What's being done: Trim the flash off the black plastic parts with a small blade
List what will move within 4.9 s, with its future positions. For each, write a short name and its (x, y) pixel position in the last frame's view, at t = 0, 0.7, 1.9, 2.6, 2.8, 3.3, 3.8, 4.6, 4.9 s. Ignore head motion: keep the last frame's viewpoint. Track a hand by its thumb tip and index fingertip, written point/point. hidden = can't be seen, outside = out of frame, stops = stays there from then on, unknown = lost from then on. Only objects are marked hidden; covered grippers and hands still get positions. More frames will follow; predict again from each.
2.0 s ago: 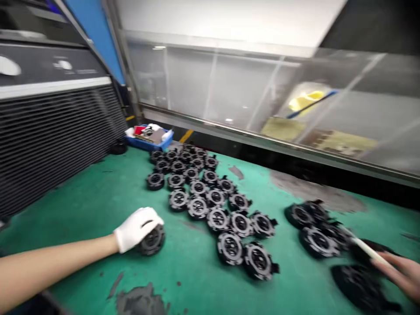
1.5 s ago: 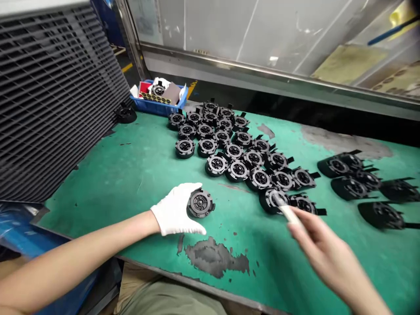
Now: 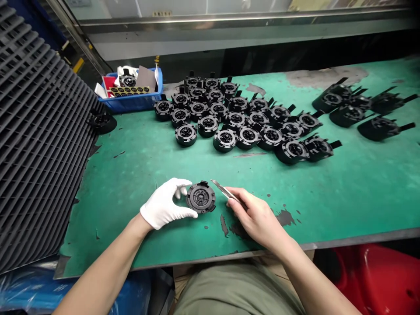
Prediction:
small craft knife: (226, 192) (217, 207) (215, 211) (213, 210) (210, 207) stops
left hand: (199, 216)/(191, 184) (203, 230)/(197, 188) (204, 220)/(197, 182) (202, 219)/(199, 183) stops
right hand: (232, 201)/(224, 191) (218, 211)/(214, 214) (226, 215)/(219, 217) (228, 216)/(218, 213) (220, 212)/(216, 215) (218, 216)/(222, 221) (218, 213)/(223, 219) (227, 221)/(222, 222) (225, 220)/(222, 221)

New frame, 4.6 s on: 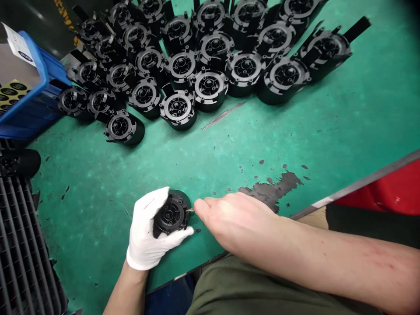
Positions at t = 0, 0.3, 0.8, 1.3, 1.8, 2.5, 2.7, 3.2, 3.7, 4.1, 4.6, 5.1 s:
small craft knife: (192, 210) (192, 210) (192, 210) (195, 214) (193, 212) (195, 196) (192, 194) (194, 197) (179, 212) (180, 213) (183, 215) (184, 218)
round black plastic part: (171, 214) (171, 214) (171, 213) (171, 214) (171, 213) (169, 213) (169, 217) (166, 216) (169, 223) stops
left hand: (188, 224)/(165, 194) (189, 225)/(166, 194) (189, 224)/(165, 195) (189, 224)/(166, 194) (189, 225)/(165, 194) (189, 229)/(150, 196) (188, 234)/(157, 226) (179, 221)/(154, 200) (176, 225)/(153, 205) stops
right hand: (218, 216)/(212, 221) (216, 216)/(211, 220) (212, 217)/(210, 220) (211, 222)/(205, 220) (206, 218)/(202, 215) (199, 202)/(195, 202) (203, 201)/(183, 192) (203, 206)/(187, 194) (194, 215)/(186, 210) (193, 218)/(189, 213) (201, 221)/(189, 214) (203, 224)/(190, 216)

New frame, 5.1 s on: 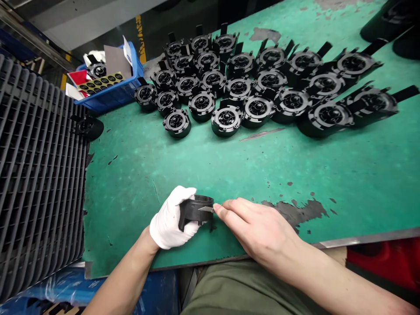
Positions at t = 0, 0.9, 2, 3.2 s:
right hand: (228, 219)/(216, 209) (220, 212)/(218, 208) (222, 212)/(216, 209) (224, 218)/(217, 213)

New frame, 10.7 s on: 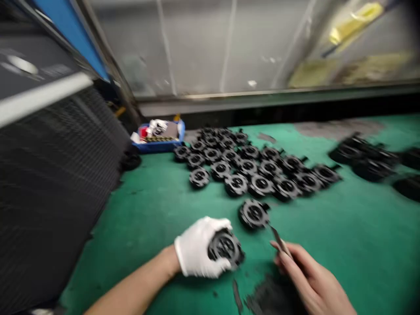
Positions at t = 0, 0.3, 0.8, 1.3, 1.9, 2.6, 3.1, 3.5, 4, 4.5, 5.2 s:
small craft knife: (282, 245) (260, 268) (247, 267) (241, 260) (238, 259) (236, 262) (238, 270) (258, 251) (241, 260) (240, 262) (246, 293)
round black plastic part: (225, 249) (224, 248) (222, 256) (223, 256) (223, 256) (223, 256) (223, 255) (229, 254) (225, 264) (225, 263) (222, 249)
left hand: (234, 277)/(233, 233) (224, 265)/(221, 223) (227, 295)/(229, 231) (229, 298)/(230, 234) (226, 297)/(229, 234) (227, 298)/(230, 233) (227, 298)/(229, 233) (224, 257)/(226, 226) outside/(236, 245) (228, 306)/(235, 245) (232, 289)/(225, 230)
right hand: (282, 255)/(273, 248) (272, 280)/(257, 267) (259, 284)/(247, 262) (252, 272)/(247, 261) (248, 270)/(246, 262) (256, 277)/(248, 271) (252, 275)/(245, 271) (268, 261)/(262, 252) (252, 265)/(249, 258) (255, 267)/(249, 263) (262, 302)/(253, 287)

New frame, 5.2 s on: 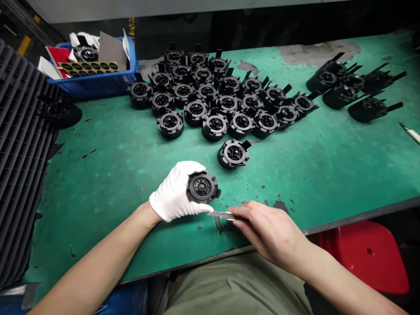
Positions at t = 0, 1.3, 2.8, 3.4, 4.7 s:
small craft knife: (226, 215) (222, 192) (221, 186) stops
left hand: (213, 216)/(204, 170) (216, 216)/(204, 176) (216, 214)/(206, 180) (210, 216)/(204, 173) (211, 216)/(207, 176)
right hand: (239, 218)/(233, 209) (230, 202)/(227, 195) (232, 198)/(227, 191) (231, 189)/(226, 186) (230, 187)/(227, 183)

